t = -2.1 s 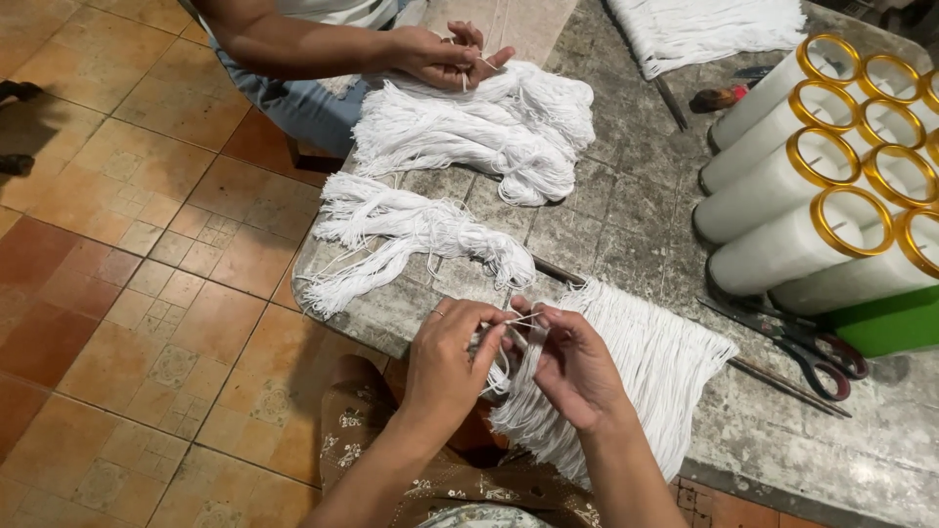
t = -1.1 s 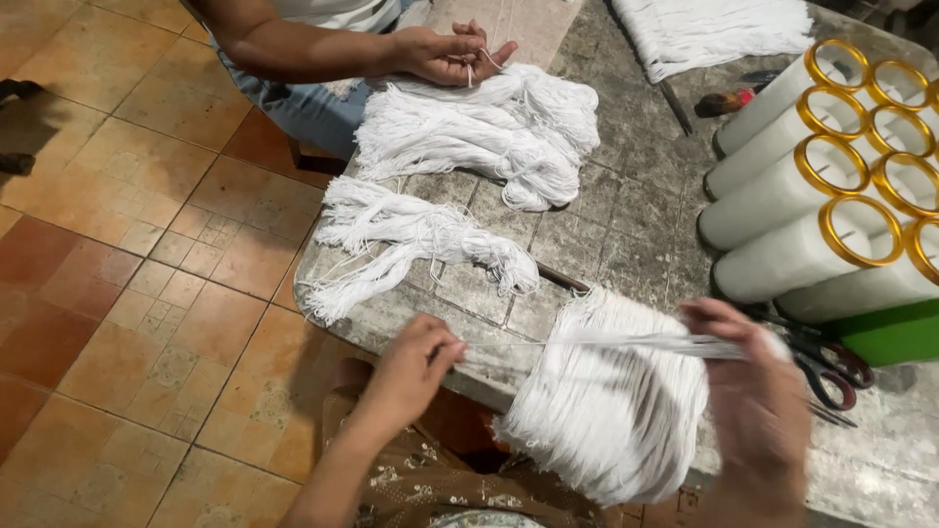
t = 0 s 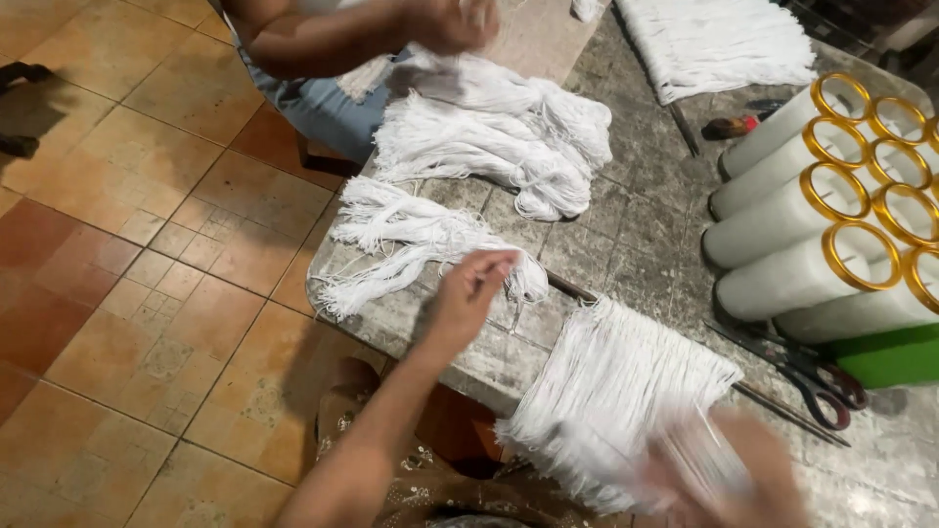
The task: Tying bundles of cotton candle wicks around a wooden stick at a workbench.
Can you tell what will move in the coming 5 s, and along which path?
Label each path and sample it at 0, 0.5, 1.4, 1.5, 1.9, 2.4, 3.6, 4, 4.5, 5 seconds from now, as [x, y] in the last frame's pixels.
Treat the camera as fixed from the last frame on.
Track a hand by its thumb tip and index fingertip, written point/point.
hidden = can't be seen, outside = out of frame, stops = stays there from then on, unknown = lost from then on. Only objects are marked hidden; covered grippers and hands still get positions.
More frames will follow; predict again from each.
small bunch of looped white wicks: [712, 455] [619, 325] [682, 318] [682, 317] [691, 317] [672, 311] [575, 348] [558, 351] [552, 352] [567, 346]
single white wick strand: hidden [568, 362] [538, 342] [535, 345] [528, 364] hidden [520, 354] [512, 338] [527, 349] [532, 350]
left hand: [503, 267]/[514, 255] [562, 365]/[576, 375] [451, 330]/[456, 323] [490, 408]/[481, 370] [452, 333]/[443, 320] [570, 366]/[595, 336] [506, 361]/[514, 351] [483, 309]/[503, 283] [522, 353]/[527, 344] [523, 362]/[522, 352]
right hand: [634, 449]/[682, 471] [600, 324]/[588, 311] [661, 306]/[656, 299] [661, 306]/[655, 300] [679, 302]/[668, 296] [651, 310]/[649, 297] [528, 370]/[530, 351] [540, 358]/[533, 366] [533, 363]/[529, 360] [548, 342]/[530, 341]

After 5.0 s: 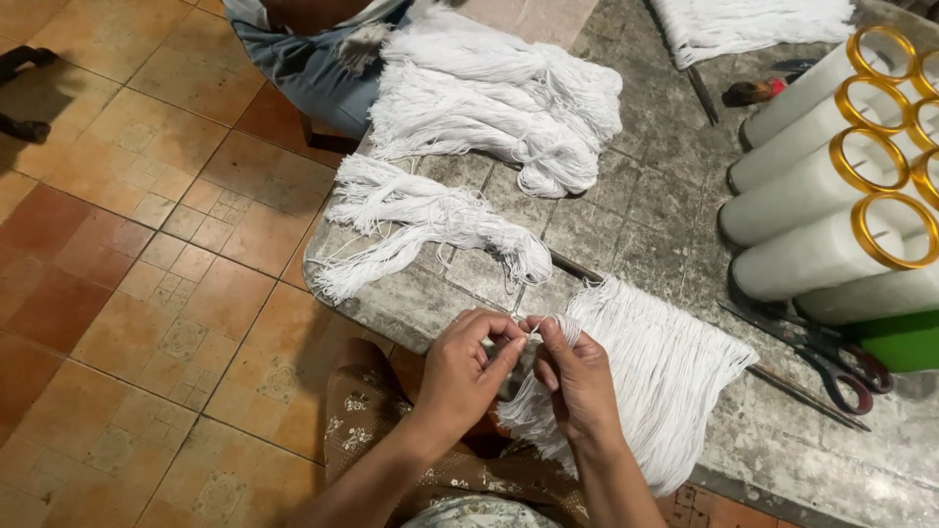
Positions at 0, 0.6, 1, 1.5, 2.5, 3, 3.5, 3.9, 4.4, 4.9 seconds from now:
small bunch of looped white wicks: [566, 330] [568, 329] [563, 329] [573, 334] [748, 316] [715, 318] [718, 314] [576, 286] [614, 330] [614, 318]
single white wick strand: [528, 334] [531, 334] [526, 341] [523, 319] [575, 300] [541, 292] [538, 293] [523, 303] [524, 343] [575, 329]
left hand: [519, 348]/[517, 337] [526, 354]/[526, 354] [518, 363]/[514, 365] [525, 332]/[525, 310] [437, 302]/[445, 288] [427, 296]/[427, 296] [495, 269]/[493, 270] [498, 299]/[497, 312] [553, 344]/[564, 331] [571, 379]/[562, 353]
right hand: [545, 327]/[528, 325] [549, 323]/[526, 324] [539, 325]/[529, 311] [533, 333]/[539, 315] [745, 293]/[758, 296] [693, 301]/[704, 298] [747, 287]/[712, 275] [525, 306]/[533, 286] [578, 346]/[579, 336] [574, 328]/[578, 312]

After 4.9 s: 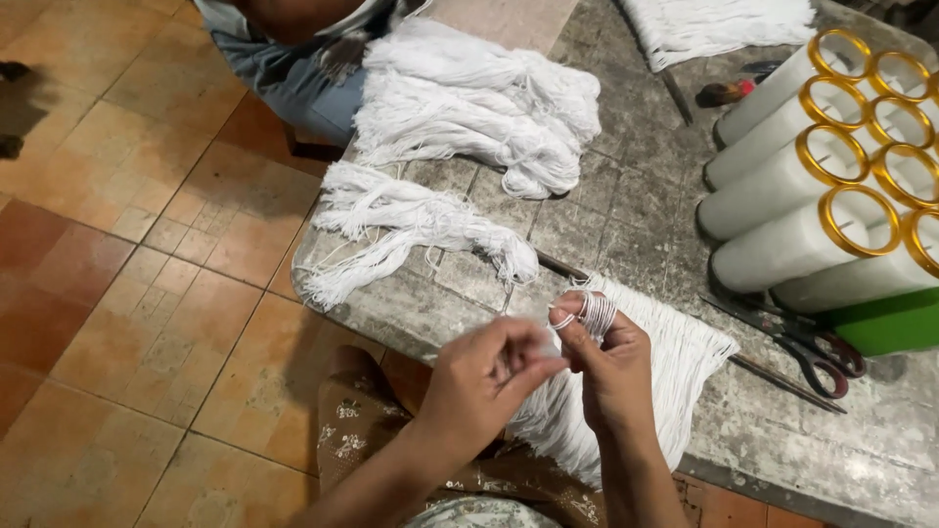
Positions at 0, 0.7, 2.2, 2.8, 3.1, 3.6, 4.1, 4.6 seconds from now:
small bunch of looped white wicks: [596, 312] [575, 314] [557, 333] [595, 316] [593, 324] [658, 352] [734, 403] outside
single white wick strand: [559, 324] [543, 325] [526, 324] hidden hidden hidden hidden hidden
left hand: [556, 371]/[547, 348] [537, 337]/[536, 324] [521, 327]/[517, 309] [532, 330]/[525, 319] [551, 333]/[546, 319] [601, 375]/[618, 352] [654, 406]/[667, 323] [596, 283]/[607, 271]
right hand: [558, 324]/[561, 309] [553, 323]/[543, 330] [534, 358]/[527, 352] [645, 293]/[587, 261] [647, 298]/[592, 276] [616, 372]/[591, 349] [750, 430]/[744, 433] outside

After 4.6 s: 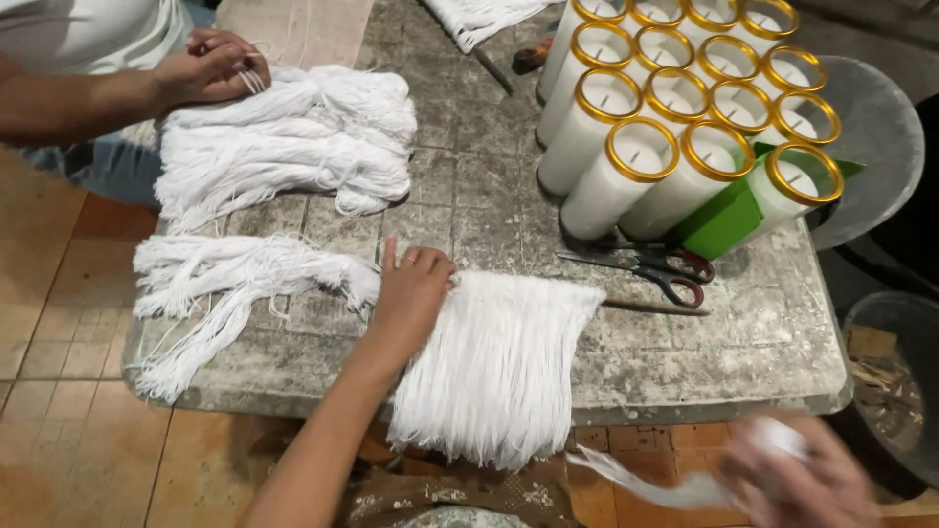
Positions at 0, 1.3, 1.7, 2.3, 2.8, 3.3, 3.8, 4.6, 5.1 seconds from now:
wooden stick with tied white wicks: [499, 340] [399, 365] [403, 368] [509, 365] [603, 431] [455, 362] [422, 379] stops
thin forked bundle of loose white wicks: [252, 276] [252, 276] [252, 276] [252, 276] [252, 276] [252, 276] [212, 311] [233, 312] [239, 307]
small bunch of looped white wicks: [748, 455] [598, 305] [601, 307] hidden hidden hidden hidden hidden hidden
left hand: [445, 286]/[453, 270] [251, 371]/[251, 350] [273, 366]/[268, 336] [430, 333]/[432, 324] [475, 376]/[482, 361] [421, 308]/[428, 299] [264, 331]/[256, 310] [305, 337]/[308, 310] [336, 322]/[336, 266]
right hand: [765, 455]/[756, 420] [637, 295]/[615, 299] [645, 294]/[608, 299] [623, 304]/[618, 301] [639, 396]/[634, 377] [569, 401]/[584, 400] [391, 319]/[391, 308] [414, 287]/[410, 292] [388, 339]/[386, 334]

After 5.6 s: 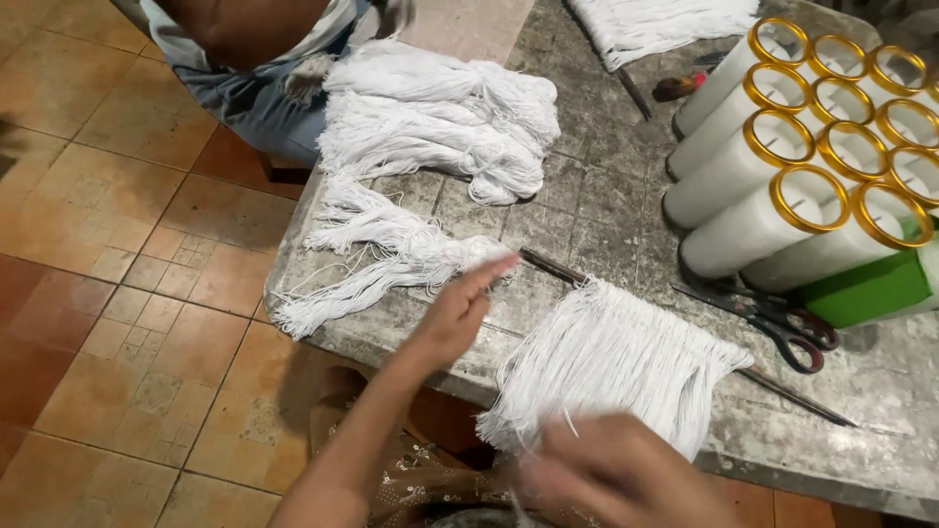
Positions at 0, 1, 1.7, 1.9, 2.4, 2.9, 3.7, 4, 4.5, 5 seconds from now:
single white wick strand: [565, 425] [540, 338] [505, 327] [473, 325] [435, 310] [430, 312] [471, 334] [471, 325] [507, 316] [461, 324]
left hand: [487, 297]/[519, 255] [466, 313]/[473, 352] [425, 334]/[425, 329] [471, 345]/[463, 339] [411, 314]/[405, 310] [406, 297]/[413, 282] [470, 333]/[472, 335] [461, 329]/[476, 302] [409, 321]/[412, 321] [453, 316]/[453, 311]
right hand: [519, 474]/[577, 492] [591, 299]/[586, 272] [594, 303]/[601, 289] [481, 329]/[473, 320] [448, 342]/[446, 325] [451, 332]/[446, 337] [466, 349]/[460, 346] [470, 346]/[466, 337] [659, 281]/[643, 282] [490, 328]/[505, 285]

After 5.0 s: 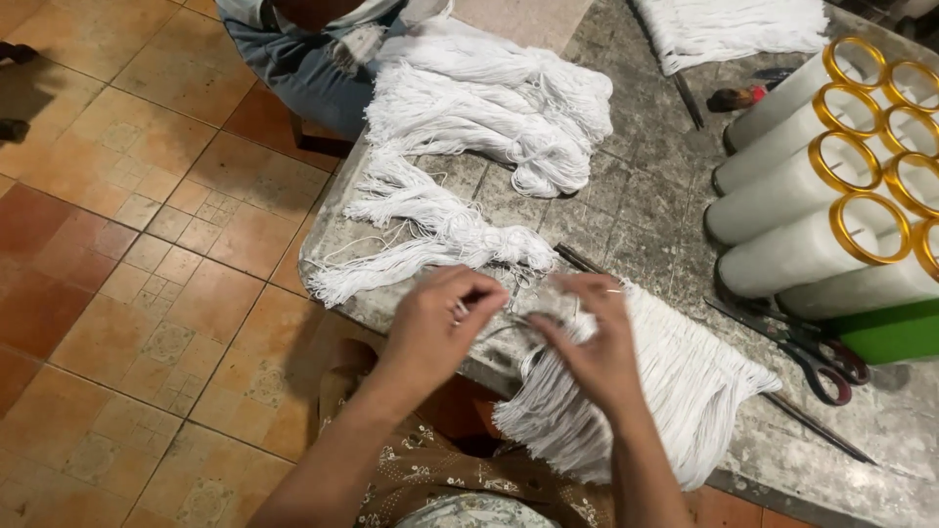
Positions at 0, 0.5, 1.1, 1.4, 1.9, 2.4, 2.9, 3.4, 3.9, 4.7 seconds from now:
single white wick strand: [506, 312] [526, 336] [527, 332] [565, 331] [558, 332] [555, 329] [545, 326] [536, 327] [531, 323] [527, 326]
left hand: [503, 304]/[503, 299] [541, 340]/[551, 325] [548, 339]/[549, 321] [548, 369]/[540, 393] [549, 324]/[540, 325] [549, 331]/[541, 322] [539, 341]/[538, 333] [535, 338]/[532, 312] [522, 321]/[520, 324] [535, 335]/[530, 343]
right hand: [531, 321]/[552, 279] [525, 352]/[524, 332] [563, 340]/[568, 332] [571, 319]/[574, 319] [560, 343]/[563, 343] [555, 342]/[554, 334] [559, 329]/[543, 326] [552, 317]/[550, 340] [552, 326]/[549, 339] [530, 335]/[525, 329]

